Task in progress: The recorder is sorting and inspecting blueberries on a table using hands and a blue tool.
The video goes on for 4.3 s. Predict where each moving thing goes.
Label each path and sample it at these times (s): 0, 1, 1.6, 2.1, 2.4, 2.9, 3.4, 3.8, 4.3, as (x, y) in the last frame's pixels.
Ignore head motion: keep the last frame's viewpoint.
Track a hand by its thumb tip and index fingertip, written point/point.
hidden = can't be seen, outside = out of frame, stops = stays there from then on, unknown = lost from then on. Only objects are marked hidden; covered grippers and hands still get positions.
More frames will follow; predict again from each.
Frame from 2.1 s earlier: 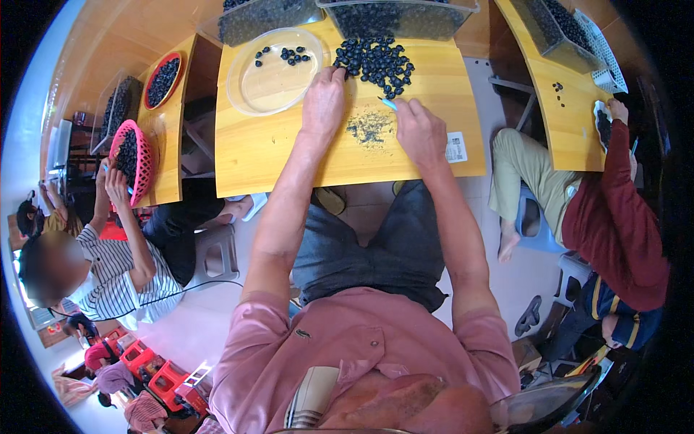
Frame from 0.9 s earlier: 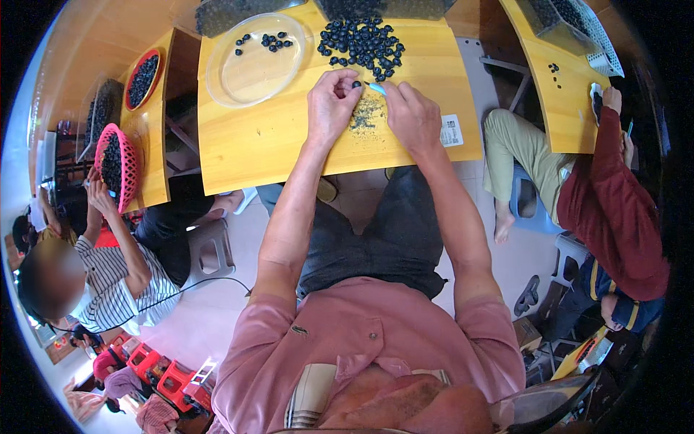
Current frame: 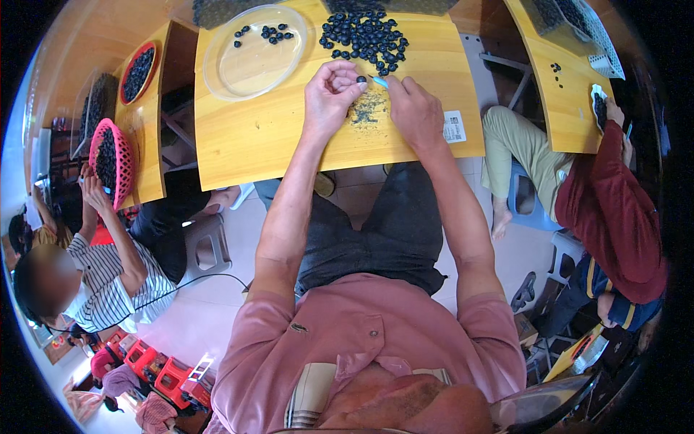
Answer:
dark blueberry: (361, 79) (363, 82) (310, 56) hidden hidden hidden hidden hidden hidden
dark blueberry: (347, 65) (347, 65) (347, 65) (348, 63) (344, 69) (353, 77) (361, 82) stops
left hand: (365, 83)/(354, 65) (366, 87)/(358, 70) (310, 63)/(307, 52) (348, 69)/(350, 60) (347, 73)/(348, 62) (358, 82)/(354, 71) (363, 88)/(357, 68) stops

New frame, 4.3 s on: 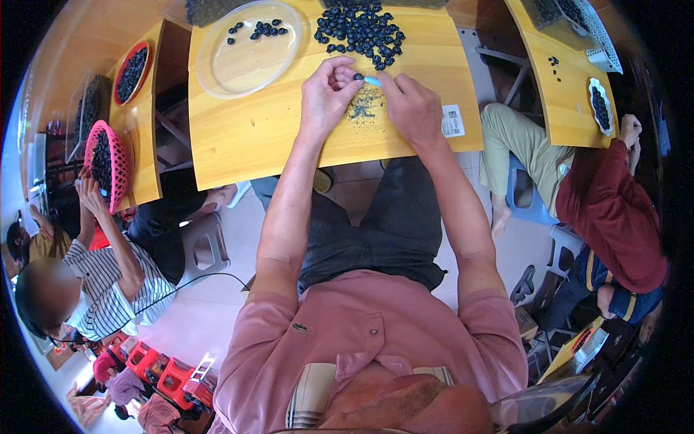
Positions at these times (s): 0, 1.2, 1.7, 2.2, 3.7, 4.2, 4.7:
dark blueberry: (358, 76) (273, 34) hidden hidden hidden hidden hidden
dark blueberry: (331, 48) (331, 48) (330, 52) hidden (359, 79) (357, 77) (350, 72)
left hand: (360, 82)/(352, 61) (278, 38)/(277, 26) (333, 56)/(330, 50) (333, 66)/(333, 61) (360, 84)/(356, 67) (361, 83)/(354, 62) (352, 78)/(350, 67)

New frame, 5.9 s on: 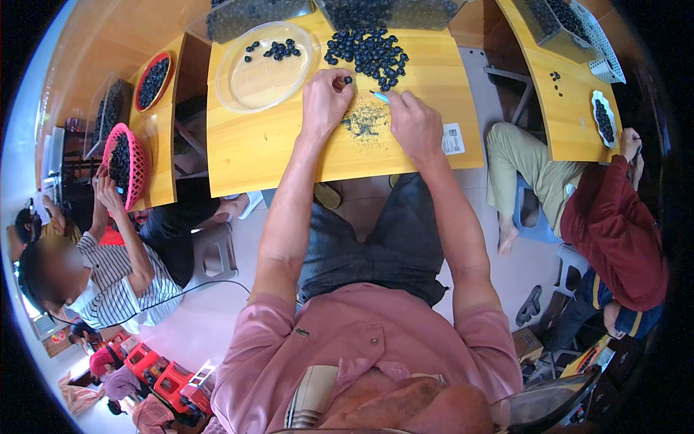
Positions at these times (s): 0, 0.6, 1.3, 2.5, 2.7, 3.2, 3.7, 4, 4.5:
dark blueberry: (347, 79) (358, 91) (365, 95) (278, 66) (300, 61) stops
dark blueberry: hidden hidden hidden hidden hidden (345, 76) (345, 84) (352, 89) (358, 93)
left hand: (349, 86)/(347, 73) (362, 95)/(358, 84) (368, 100)/(362, 80) (290, 64)/(289, 56) (339, 71)/(337, 62) (347, 81)/(342, 74) (347, 87)/(342, 79) (355, 93)/(351, 83) (362, 96)/(357, 83)

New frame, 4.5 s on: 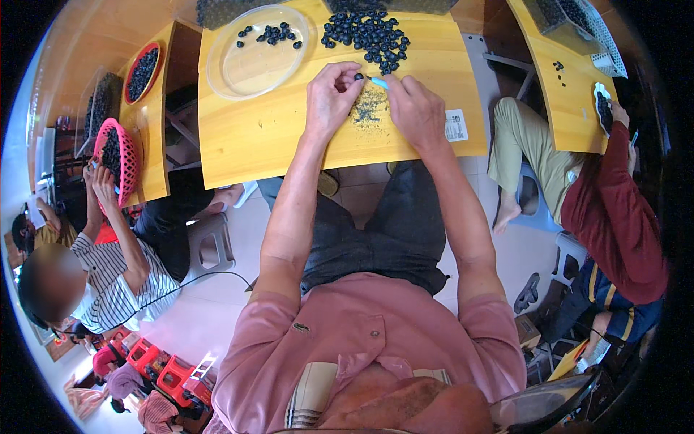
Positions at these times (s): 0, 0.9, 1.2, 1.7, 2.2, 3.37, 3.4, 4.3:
dark blueberry: (358, 77) (365, 81) (362, 78) (352, 73) (330, 69) (364, 77) (364, 77) (345, 71)
left hand: (362, 81)/(357, 67) (367, 86)/(361, 68) (364, 83)/(354, 63) (355, 78)/(354, 70) (339, 72)/(331, 62) (366, 83)/(361, 68) (367, 83)/(361, 68) (346, 73)/(341, 65)

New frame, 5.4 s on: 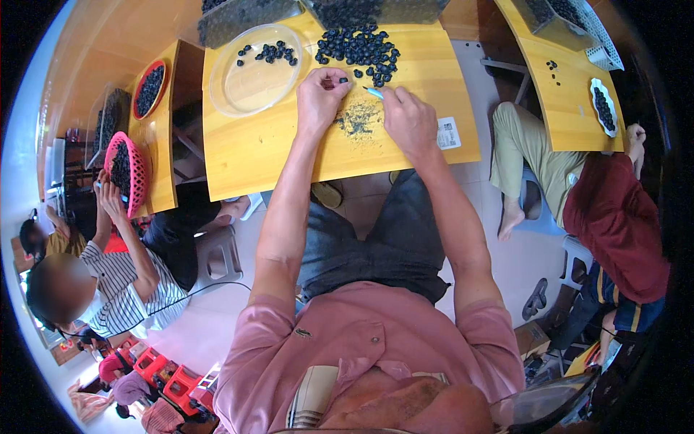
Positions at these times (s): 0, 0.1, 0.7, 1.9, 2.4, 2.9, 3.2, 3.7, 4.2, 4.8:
dark blueberry: (343, 80) (348, 84) (357, 93) (359, 92) (338, 85) (229, 72) stops
left hand: (351, 84)/(343, 77) (355, 89)/(347, 82) (361, 97)/(355, 83) (361, 96)/(352, 80) (335, 88)/(332, 81) (290, 173)/(295, 181) (296, 397)/(256, 407) (314, 381)/(297, 403) (310, 402)/(289, 418) (355, 70)/(358, 67)

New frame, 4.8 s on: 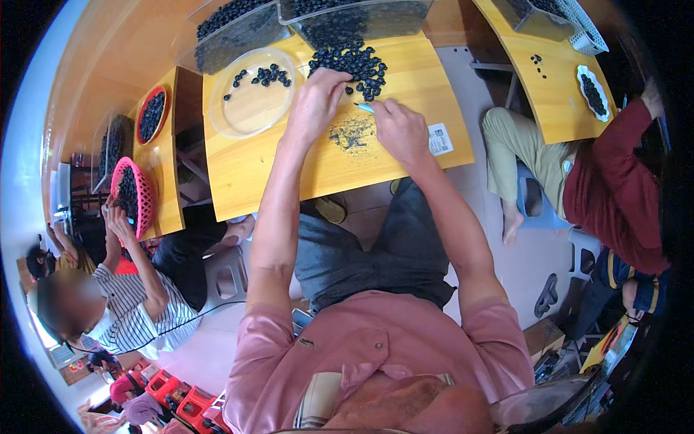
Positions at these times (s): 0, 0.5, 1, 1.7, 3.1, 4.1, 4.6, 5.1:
dark blueberry: (349, 90) (339, 92) (342, 94) (344, 103) (347, 109) (249, 118) stops
dark blueberry: hidden hidden hidden hidden hidden (336, 85) (345, 87) (343, 105)
left hand: (344, 86)/(347, 84) (341, 96)/(346, 88) (340, 97)/(342, 87) (347, 107)/(342, 101) (350, 114)/(346, 102) (336, 90)/(334, 82) (346, 91)/(343, 83) (347, 109)/(342, 103)

